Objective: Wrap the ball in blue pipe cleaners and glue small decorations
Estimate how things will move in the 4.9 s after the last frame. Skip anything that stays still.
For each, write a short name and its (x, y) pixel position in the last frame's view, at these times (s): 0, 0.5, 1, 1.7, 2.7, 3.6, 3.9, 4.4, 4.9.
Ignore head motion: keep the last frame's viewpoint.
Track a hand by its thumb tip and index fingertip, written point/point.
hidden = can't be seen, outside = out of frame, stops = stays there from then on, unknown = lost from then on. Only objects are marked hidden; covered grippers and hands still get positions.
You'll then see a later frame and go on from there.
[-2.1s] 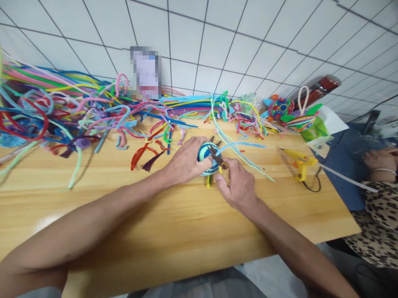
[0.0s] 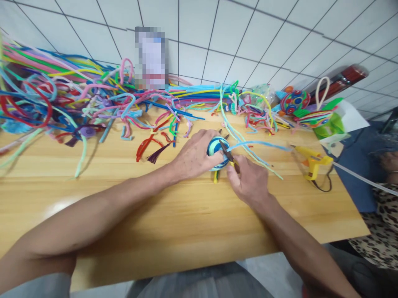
blue and green pipe cleaner ball: (218, 153) (217, 153) (217, 153) (218, 154) (198, 125) (208, 143) stops
small yellow-handled pliers: (229, 157) (230, 157) (230, 157) hidden (259, 150) stops
large yellow and green pliers: (216, 174) (216, 174) (216, 174) (216, 174) (218, 159) (248, 161) (256, 164) (291, 186) (283, 178)
light blue pipe cleaner: (257, 143) (256, 143) (256, 144) (256, 146) (216, 80) (238, 112) (239, 113) (246, 133) (245, 121)
left hand: (220, 153)/(220, 144) (219, 153)/(220, 145) (219, 151)/(219, 144) (220, 154)/(220, 143) (196, 116)/(194, 111) (208, 136)/(206, 127) (210, 139)/(207, 128) stops

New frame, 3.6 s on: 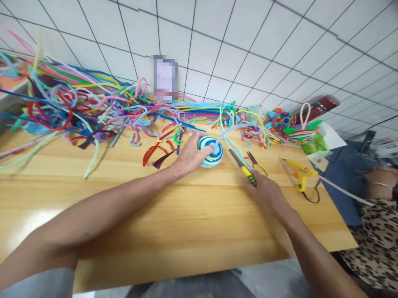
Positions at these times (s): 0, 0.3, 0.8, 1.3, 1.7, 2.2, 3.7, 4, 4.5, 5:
large yellow and green pliers: (245, 170) (252, 173) (282, 192) (275, 185) (266, 178) (257, 168) (236, 159) (237, 161) (232, 161) (235, 165)
light blue pipe cleaner: (237, 127) (238, 128) (243, 145) (243, 135) (241, 132) (241, 132) (230, 125) (234, 130) (236, 133) (248, 149)
left hand: (211, 146)/(209, 138) (212, 148)/(210, 139) (214, 151)/(212, 140) (213, 150)/(211, 141) (213, 149)/(211, 140) (213, 149)/(211, 140) (215, 152)/(213, 141) (215, 153)/(214, 142) stops
right hand: (249, 182)/(247, 175) (253, 189)/(249, 181) (254, 187)/(257, 171) (248, 184)/(247, 173) (247, 183)/(245, 177) (245, 173)/(240, 171) (239, 168)/(244, 149) (240, 170)/(245, 151) (235, 170)/(240, 150) (237, 172)/(236, 163)

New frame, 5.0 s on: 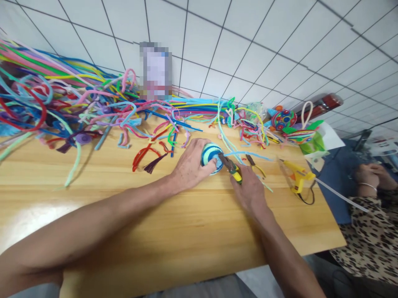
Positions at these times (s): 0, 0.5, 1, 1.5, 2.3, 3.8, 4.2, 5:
light blue pipe cleaner: (247, 154) (247, 150) (247, 150) (249, 152) (251, 167) (247, 173) stops
right hand: (234, 176)/(233, 165) (234, 175)/(237, 160) (234, 175)/(239, 159) (234, 176)/(243, 157) (229, 176)/(231, 168) (231, 177)/(236, 160) (230, 178)/(235, 163) (228, 177)/(233, 161)

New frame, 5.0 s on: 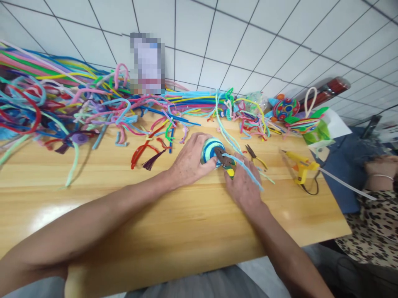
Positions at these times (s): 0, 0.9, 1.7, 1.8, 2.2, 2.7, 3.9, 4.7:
large yellow and green pliers: (227, 164) (236, 178) stops
light blue pipe cleaner: (246, 167) (239, 172) (240, 166) (239, 133) (242, 152) (243, 154) (245, 148) (244, 153)
right hand: (227, 170)/(233, 155) (238, 182)/(248, 164) (224, 160)/(224, 164) (226, 143)/(230, 154) (220, 157)/(226, 166) (222, 151)/(230, 162) (222, 150)/(223, 147) (229, 152)/(231, 150)

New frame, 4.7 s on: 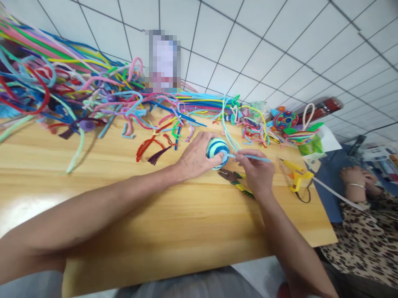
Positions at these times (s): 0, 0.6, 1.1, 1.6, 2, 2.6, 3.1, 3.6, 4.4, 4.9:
large yellow and green pliers: (238, 180) (238, 180) (238, 180) (238, 180) (238, 180) (238, 180) (238, 180) (238, 180) (251, 186) (240, 182)
light blue pipe cleaner: (249, 157) (253, 162) (262, 141) (260, 144) stops
left hand: (220, 155)/(219, 142) (220, 156)/(220, 142) (219, 154)/(216, 141) (223, 160)/(221, 146) (223, 161)/(221, 146) (222, 160)/(220, 145) (222, 161)/(219, 145) (222, 161)/(220, 145) stops
right hand: (236, 154)/(238, 153) (238, 155)/(238, 154) (260, 148)/(265, 145) (229, 157)/(230, 151) (228, 159)/(229, 152) (253, 164)/(255, 162) (253, 169)/(255, 165) (251, 164)/(257, 162) (247, 191)/(256, 173) (238, 186)/(245, 168)

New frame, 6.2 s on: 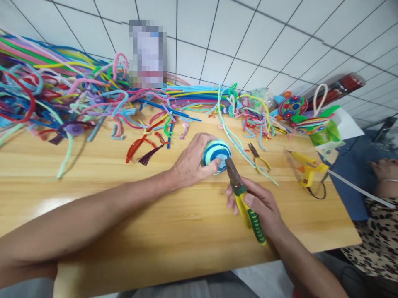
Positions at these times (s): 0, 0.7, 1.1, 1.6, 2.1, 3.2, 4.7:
large yellow and green pliers: (241, 195) (238, 192) (245, 196) (241, 196) (236, 194) (246, 190) (257, 189)
right hand: (242, 193)/(229, 178) (244, 190)/(231, 182) (246, 191)/(232, 184) (242, 192)/(229, 184) (237, 190)/(226, 183) (249, 187)/(235, 178) (218, 161)/(220, 143)

